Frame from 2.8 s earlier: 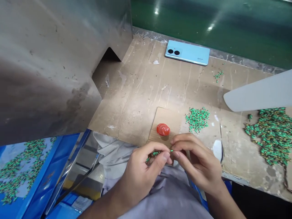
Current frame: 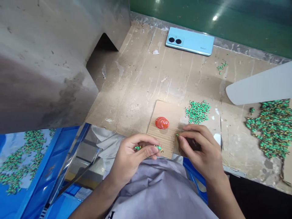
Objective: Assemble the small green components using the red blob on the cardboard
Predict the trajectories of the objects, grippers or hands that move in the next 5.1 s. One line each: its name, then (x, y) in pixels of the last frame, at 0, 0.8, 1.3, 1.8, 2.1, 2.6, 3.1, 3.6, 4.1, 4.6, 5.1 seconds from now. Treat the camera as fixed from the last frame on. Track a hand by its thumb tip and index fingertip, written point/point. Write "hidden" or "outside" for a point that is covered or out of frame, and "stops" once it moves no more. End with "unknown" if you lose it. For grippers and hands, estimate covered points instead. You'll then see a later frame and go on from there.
tiny green pin: (177, 135) (170, 153) (168, 155) hidden hidden hidden hidden hidden hidden hidden hidden
green and brass component: (159, 148) (166, 155) (166, 155) (165, 154) (166, 158) (166, 162) (166, 167) (168, 168) (167, 166) stops
green and brass component: (137, 148) (141, 155) (142, 155) (141, 155) hidden hidden hidden hidden hidden hidden (139, 168)
left hand: (161, 146)/(157, 146) (167, 154)/(170, 151) (170, 155)/(170, 155) (168, 154)/(167, 157) (170, 157)/(167, 162) (167, 168)/(170, 172) (174, 171)/(171, 167) (174, 170)/(178, 167) (171, 170)/(177, 164) (173, 169)/(176, 166) (169, 166)/(175, 165)
right hand: (180, 136)/(178, 137) (171, 152)/(171, 157) (168, 152)/(170, 160) (165, 154)/(168, 161) (165, 159)/(165, 160) (170, 167)/(166, 168) (173, 175)/(165, 174) (174, 167)/(170, 172) (173, 169)/(167, 174) (171, 170)/(166, 175) (174, 166)/(168, 172)

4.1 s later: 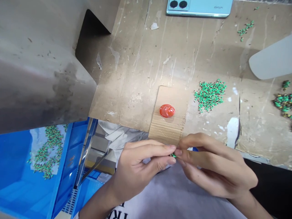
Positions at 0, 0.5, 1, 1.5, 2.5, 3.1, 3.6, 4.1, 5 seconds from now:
green and brass component: (173, 156) (174, 155) (173, 154) (174, 153) (173, 152) (174, 153) (172, 153) (175, 157) (175, 164)
left hand: (178, 160)/(184, 153) (180, 159)/(184, 156) (175, 155)/(182, 155) (176, 153)/(180, 155) (176, 154)/(180, 153) (169, 151)/(175, 155) (172, 152)/(177, 156) (185, 164)/(173, 160) (178, 163)/(170, 167)
right hand: (180, 158)/(174, 164) (178, 160)/(173, 165) (182, 155)/(175, 161) (177, 154)/(179, 159) (176, 153)/(176, 160) (176, 157)/(176, 160) (177, 159)/(171, 162) (173, 158)/(181, 165) (177, 168)/(175, 176)

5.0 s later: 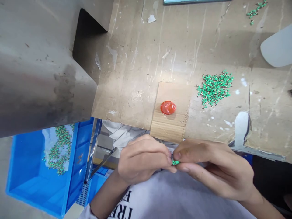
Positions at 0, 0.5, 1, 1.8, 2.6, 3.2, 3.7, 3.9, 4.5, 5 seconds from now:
green and brass component: (175, 162) (174, 157) (173, 152) (169, 153) (254, 106) hidden hidden hidden hidden hidden
green and brass component: hidden hidden hidden (145, 156) (141, 147) (139, 142) (122, 119) (126, 116) (145, 130) (160, 131)
tiny green pin: hidden hidden hidden hidden hidden (227, 92) (232, 94) (229, 95) (200, 114) (168, 132)
left hand: (178, 161)/(170, 165) (184, 164)/(174, 155) (167, 152)/(175, 152) (168, 154)/(161, 161) (144, 128)/(140, 122) (140, 129)/(130, 113) (127, 123)/(118, 111) (132, 117)/(127, 108) (156, 128)/(151, 130) (167, 133)/(169, 131)
right hand: (178, 166)/(175, 175) (182, 158)/(173, 165) (180, 153)/(173, 162) (171, 151)/(170, 157) (254, 112)/(257, 114) (226, 95)/(223, 95) (234, 96)/(234, 98) (231, 98)/(239, 103) (196, 117)/(201, 115) (171, 132)/(167, 136)

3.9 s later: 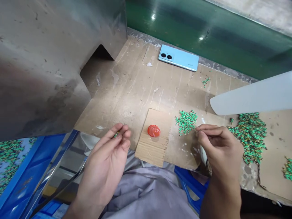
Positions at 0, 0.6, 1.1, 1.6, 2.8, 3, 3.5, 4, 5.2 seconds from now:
green and brass component: (117, 134) (134, 151) (147, 153) (147, 155) (145, 150) (144, 147) (143, 148) (151, 155) (150, 156)
tiny green pin: (196, 129) (178, 141) (154, 155) (154, 156) (161, 131) (161, 131) (160, 132) (158, 151) (169, 138)
left hand: (122, 136)/(120, 127) (145, 149)/(140, 151) (153, 155)/(155, 154) (149, 155)/(154, 154) (145, 146)/(150, 147) (145, 149)/(148, 144) (145, 149)/(146, 147) (155, 155)/(154, 152) (149, 155)/(151, 154)
right hand: (198, 131)/(202, 136) (175, 143)/(179, 142) (156, 154)/(153, 158) (153, 158)/(155, 163) (165, 131)/(162, 137) (164, 130)/(161, 136) (163, 131)/(161, 136) (160, 147)/(159, 155) (171, 139)/(171, 142)

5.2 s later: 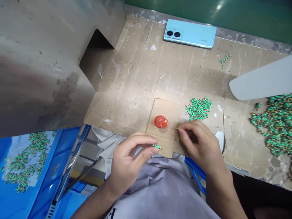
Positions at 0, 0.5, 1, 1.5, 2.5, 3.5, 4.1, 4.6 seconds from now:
green and brass component: (157, 147) (156, 147) (162, 153) (163, 155) (163, 161) (163, 167) (163, 165) (161, 162)
tiny green pin: (177, 128) (182, 128) (166, 152) hidden hidden hidden hidden hidden
left hand: (156, 146)/(158, 145) (157, 147)/(157, 145) (169, 155)/(165, 152) (169, 158)/(166, 157) (170, 169)/(164, 164) (167, 174)/(163, 168) (163, 168)/(167, 166) (160, 163)/(163, 161)
right hand: (180, 130)/(179, 133) (184, 130)/(184, 135) (165, 149)/(164, 157) (165, 150)/(164, 158) (164, 161)/(165, 167) (163, 168)/(161, 172) (166, 170)/(160, 176) (165, 168)/(159, 174)

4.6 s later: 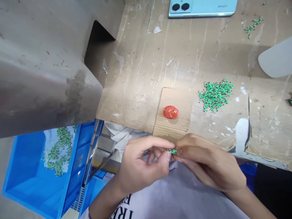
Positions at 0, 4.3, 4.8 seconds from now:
right hand: (178, 157)/(171, 164) (235, 103)/(238, 103) (235, 100)/(234, 99)

